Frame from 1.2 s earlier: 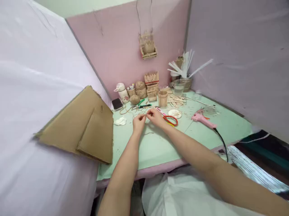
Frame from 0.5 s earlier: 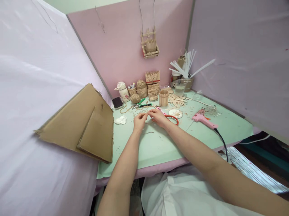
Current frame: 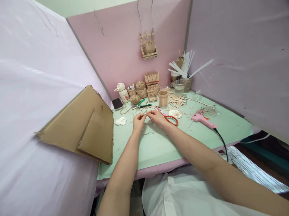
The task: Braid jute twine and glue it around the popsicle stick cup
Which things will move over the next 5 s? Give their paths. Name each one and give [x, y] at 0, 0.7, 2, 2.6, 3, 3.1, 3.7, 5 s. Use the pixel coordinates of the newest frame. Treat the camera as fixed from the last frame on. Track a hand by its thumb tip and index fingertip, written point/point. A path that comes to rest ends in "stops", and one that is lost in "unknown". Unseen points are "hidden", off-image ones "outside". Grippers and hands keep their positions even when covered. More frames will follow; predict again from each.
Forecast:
jute twine strands: [146, 115] [145, 114] [145, 115] [148, 116] [152, 115] [151, 115] [149, 113] [154, 116]
left hand: [146, 115]/[146, 116] [146, 114]/[145, 115] [146, 115]/[144, 115] [148, 116]/[148, 116] [153, 117]/[151, 119] [152, 117]/[151, 118] [148, 115]/[149, 114] [153, 119]/[154, 118]
right hand: [147, 114]/[147, 115] [146, 114]/[147, 114] [146, 115]/[146, 116] [148, 113]/[148, 115] [153, 109]/[153, 112] [152, 109]/[153, 112] [150, 107]/[150, 113] [153, 107]/[154, 111]

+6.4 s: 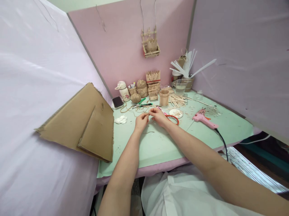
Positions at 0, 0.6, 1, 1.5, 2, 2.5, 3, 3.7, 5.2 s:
right hand: [148, 112]/[150, 113] [148, 112]/[150, 111] [149, 112]/[149, 110] [149, 112]/[148, 111] [148, 114]/[147, 114] [147, 114]/[147, 115] [148, 113]/[147, 114] [152, 107]/[153, 110] [150, 113]/[147, 110]

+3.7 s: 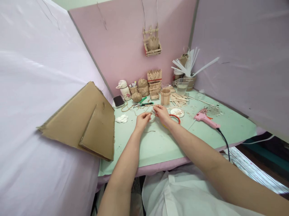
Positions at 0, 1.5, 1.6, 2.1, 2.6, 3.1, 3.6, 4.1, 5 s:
jute twine strands: [152, 112] [146, 111] stops
right hand: [153, 106]/[154, 109] [151, 112]/[147, 109] [149, 113]/[146, 111] [149, 111]/[149, 112] stops

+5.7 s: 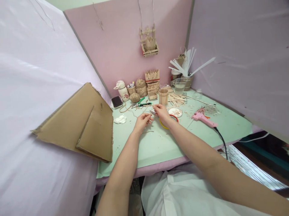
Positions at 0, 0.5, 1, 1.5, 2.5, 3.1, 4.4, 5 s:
jute twine strands: [152, 113] [142, 114] [141, 116] [143, 115] [153, 119] [145, 116] [142, 110] [141, 111]
left hand: [152, 115]/[151, 116] [142, 110]/[141, 112] [137, 110]/[136, 112] [140, 111]/[139, 112] [153, 124]/[153, 124] [143, 111]/[142, 110] [123, 109]/[123, 107] [125, 109]/[126, 108]
right hand: [152, 105]/[152, 108] [143, 115]/[141, 116] [145, 116]/[145, 120] [144, 114]/[146, 117] [151, 107]/[151, 109] [146, 110]/[148, 117] [162, 112]/[161, 109] [157, 108]/[155, 109]

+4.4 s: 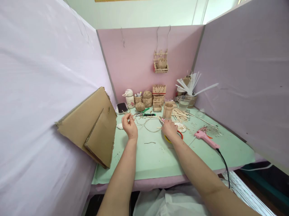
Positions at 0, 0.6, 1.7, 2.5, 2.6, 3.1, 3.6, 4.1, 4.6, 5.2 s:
jute twine strands: [147, 119] [146, 120] [149, 123] [152, 123] [153, 123] [149, 122] stops
left hand: [130, 115]/[131, 114] [132, 116]/[133, 115] [147, 122]/[149, 121] [151, 125]/[153, 125] [151, 126]/[153, 126] [148, 123]/[150, 122] stops
right hand: [166, 125]/[165, 122] [161, 120]/[160, 120] [153, 125]/[151, 118] [153, 117]/[154, 120] [155, 116]/[155, 119] [152, 124]/[149, 122] [149, 120]/[150, 121] [146, 120]/[147, 121] [148, 121]/[149, 119] [149, 122]/[149, 119]

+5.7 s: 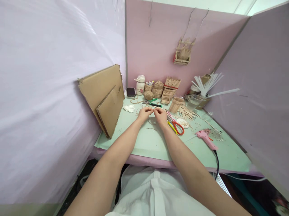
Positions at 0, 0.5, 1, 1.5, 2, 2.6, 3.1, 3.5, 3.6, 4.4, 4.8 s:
jute twine strands: [153, 111] [153, 111] [158, 116] [157, 113] [149, 111] [148, 111] [155, 113] [155, 114] [157, 114] [153, 110] [153, 110]
left hand: [154, 111]/[154, 111] [154, 110]/[153, 111] [158, 116]/[156, 117] [158, 111]/[158, 112] [149, 106]/[148, 106] [145, 103]/[144, 104] [157, 112]/[157, 112] [156, 113]/[156, 113] [157, 115]/[157, 114] [152, 111]/[154, 110] [151, 111]/[153, 111]
right hand: [154, 109]/[153, 110] [154, 108]/[153, 110] [160, 106]/[160, 111] [159, 106]/[160, 109] [150, 112]/[150, 112] [150, 112]/[151, 115] [158, 105]/[153, 109] [157, 107]/[155, 109] [160, 106]/[158, 108] [154, 110]/[152, 110] [155, 109]/[154, 110]

